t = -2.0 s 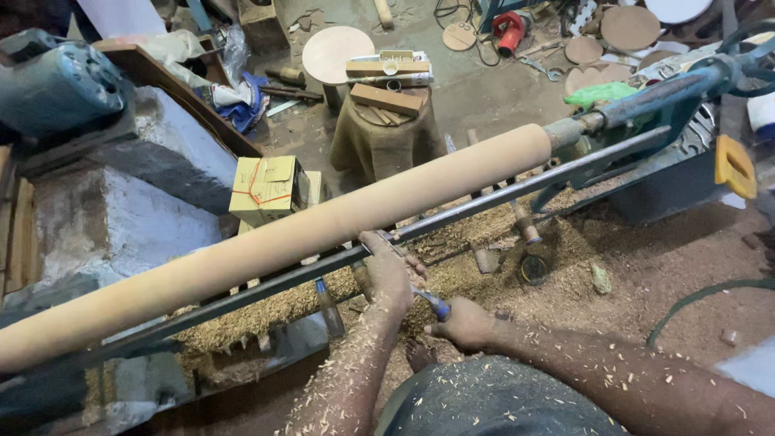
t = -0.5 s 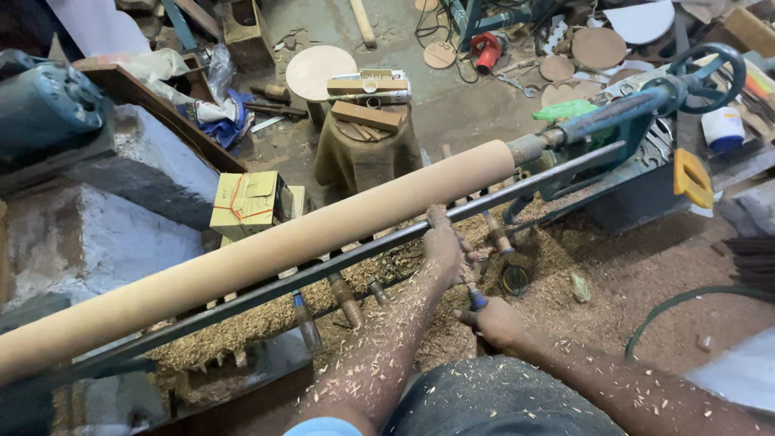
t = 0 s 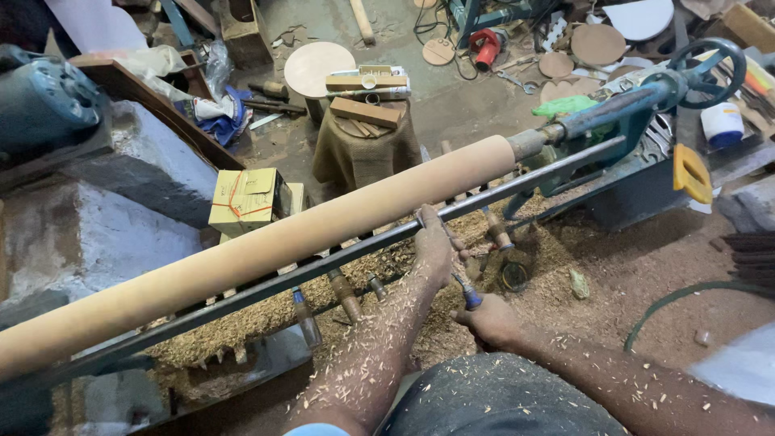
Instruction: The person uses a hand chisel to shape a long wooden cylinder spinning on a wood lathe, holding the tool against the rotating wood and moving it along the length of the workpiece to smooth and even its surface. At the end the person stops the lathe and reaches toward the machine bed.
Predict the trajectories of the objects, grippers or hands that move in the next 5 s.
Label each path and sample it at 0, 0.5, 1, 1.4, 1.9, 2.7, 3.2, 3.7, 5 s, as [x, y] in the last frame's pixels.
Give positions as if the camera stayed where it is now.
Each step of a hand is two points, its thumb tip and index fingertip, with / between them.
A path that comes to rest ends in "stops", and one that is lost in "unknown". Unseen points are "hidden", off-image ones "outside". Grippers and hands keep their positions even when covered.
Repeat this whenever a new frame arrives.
blue-handled turning chisel: [464, 281] [418, 291] [377, 309] [389, 315] [400, 320] [350, 321] [318, 326] [333, 319] [390, 306]
left hand: [420, 205]/[446, 232] [371, 221]/[398, 246] [326, 239]/[357, 264] [321, 268]/[357, 284] [341, 281]/[375, 287] [294, 260]/[328, 281] [253, 274]/[290, 289] [270, 259]/[304, 280] [346, 234]/[375, 263]
right hand: [453, 315]/[470, 324] [413, 331]/[434, 333] [376, 344]/[394, 351] [402, 348]/[409, 326] [411, 352]/[423, 348] [353, 356]/[370, 359] [324, 362]/[340, 361] [335, 353]/[353, 355] [385, 335]/[404, 342]

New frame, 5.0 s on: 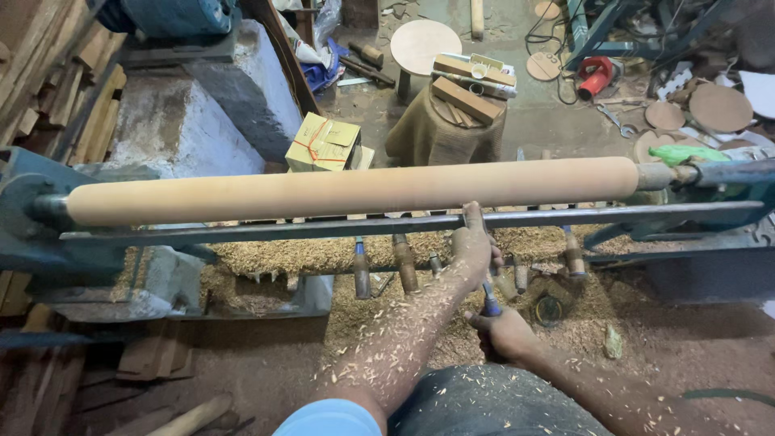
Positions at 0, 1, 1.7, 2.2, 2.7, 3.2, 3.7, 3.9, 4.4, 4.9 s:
blue-handled turning chisel: [487, 288] [459, 289] [448, 286] [423, 282] [394, 270] [443, 272] [482, 282] [496, 287] [536, 284] [579, 274]
left hand: [471, 205]/[490, 243] [433, 208]/[455, 241] [417, 210]/[439, 243] [378, 208]/[409, 238] [334, 206]/[373, 231] [401, 198]/[429, 227] [450, 201]/[476, 237] [467, 200]/[491, 238] [515, 194]/[537, 234] [559, 185]/[580, 221]
right hand: [466, 315]/[483, 328] [442, 320]/[460, 333] [436, 319]/[452, 326] [415, 316]/[430, 319] [391, 305]/[413, 309] [433, 307]/[449, 312] [464, 313]/[486, 327] [476, 316]/[495, 328] [512, 312]/[527, 323] [556, 303]/[574, 321]

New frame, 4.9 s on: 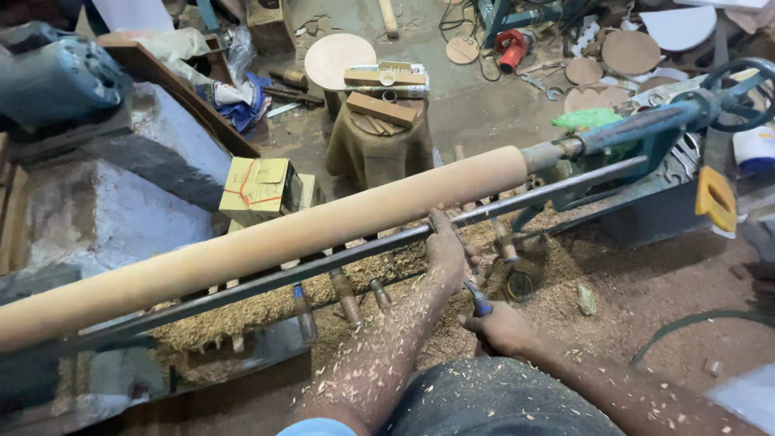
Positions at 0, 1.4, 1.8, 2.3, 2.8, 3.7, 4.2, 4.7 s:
blue-handled turning chisel: [472, 288] [590, 245] [628, 234] [608, 250] [539, 223] [480, 238] stops
left hand: [430, 210]/[458, 239] [549, 165]/[575, 198] [595, 156]/[613, 191] [496, 251]/[477, 273] [443, 327]/[428, 340] [360, 374]/[354, 383] [427, 325]/[412, 327] [564, 271]/[558, 273]
right hand: [461, 321]/[481, 334] [562, 278]/[585, 292] [603, 266]/[621, 282] [581, 251]/[592, 239] [526, 242]/[531, 221] [511, 261]/[517, 233] [636, 421]/[658, 410] [685, 398]/[688, 387]

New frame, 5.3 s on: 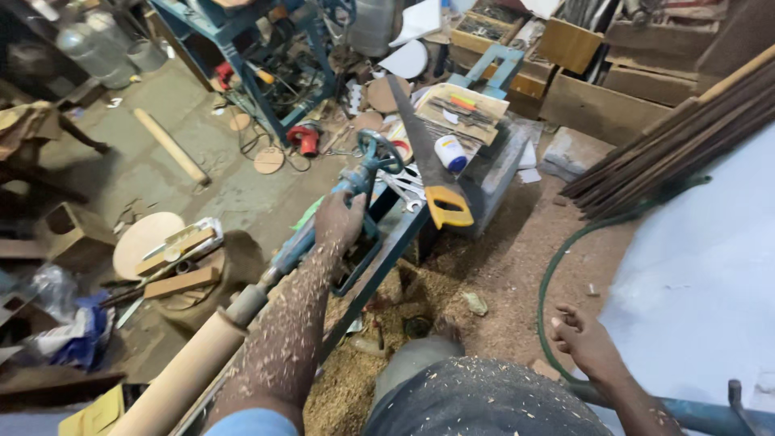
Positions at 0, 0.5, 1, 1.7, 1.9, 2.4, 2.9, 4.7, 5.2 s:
hand saw with yellow handle: [424, 155] [424, 155] [424, 155] [430, 95] [433, 84] [433, 86] [421, 72] outside outside
left hand: [363, 196]/[351, 196] [391, 146]/[359, 117] [379, 147]/[349, 117] [417, 120]/[384, 95] [424, 114]/[384, 89] [426, 109]/[385, 88] [420, 121]/[378, 97] unknown
right hand: [553, 320]/[556, 307] [588, 311]/[593, 312] [596, 278]/[601, 282] [473, 181]/[469, 176] [447, 177]/[442, 164] [448, 189]/[444, 162] [445, 171]/[441, 157] outside outside/[590, 6]

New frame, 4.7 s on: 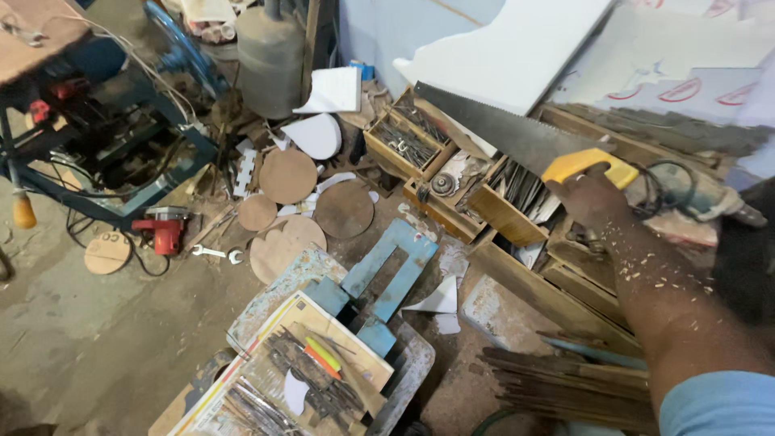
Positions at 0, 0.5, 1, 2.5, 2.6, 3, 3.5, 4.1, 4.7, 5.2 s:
hand saw with yellow handle: [523, 139] [510, 140] [515, 140] [426, 135] [426, 135] hidden hidden hidden hidden hidden
white glue bottle with blue cap: [321, 423] [321, 423] [321, 423] [321, 423] [321, 423] [321, 423] [325, 416] [375, 272] [348, 290] [348, 290]
roll of masking tape: [257, 370] [257, 370] [257, 370] [257, 370] [257, 370] [257, 370] [257, 370] [257, 370] [257, 370] [277, 348]
right hand: [566, 197]/[551, 184] [553, 190]/[537, 187] [549, 193]/[538, 186] [463, 200]/[441, 166] [450, 196]/[423, 168] [406, 162]/[374, 137] [355, 394]/[326, 417] [410, 277]/[374, 245] [340, 303]/[319, 275] [317, 342]/[313, 338]

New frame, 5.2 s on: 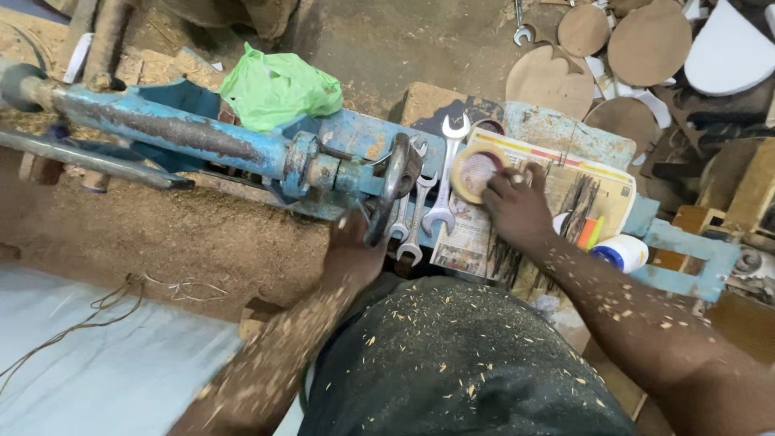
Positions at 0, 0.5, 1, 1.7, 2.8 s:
roll of masking tape: [480, 173] [507, 200] stops
steel open-ended spanner: hidden hidden [353, 173] [337, 176] [337, 176]
steel open-ended spanner: [403, 203] [403, 203] [403, 203] hidden [372, 173]
steel open-ended spanner: [418, 218] [418, 218] [418, 218] [418, 218] [392, 204]
left hand: [384, 241]/[378, 236] [372, 219]/[367, 214] [363, 216]/[356, 209] [373, 209]/[364, 197] [423, 168]/[424, 164]
right hand: [491, 205]/[491, 197] [512, 245]/[514, 225] [513, 247]/[514, 226] [514, 246]/[516, 222] [441, 233]/[430, 203]

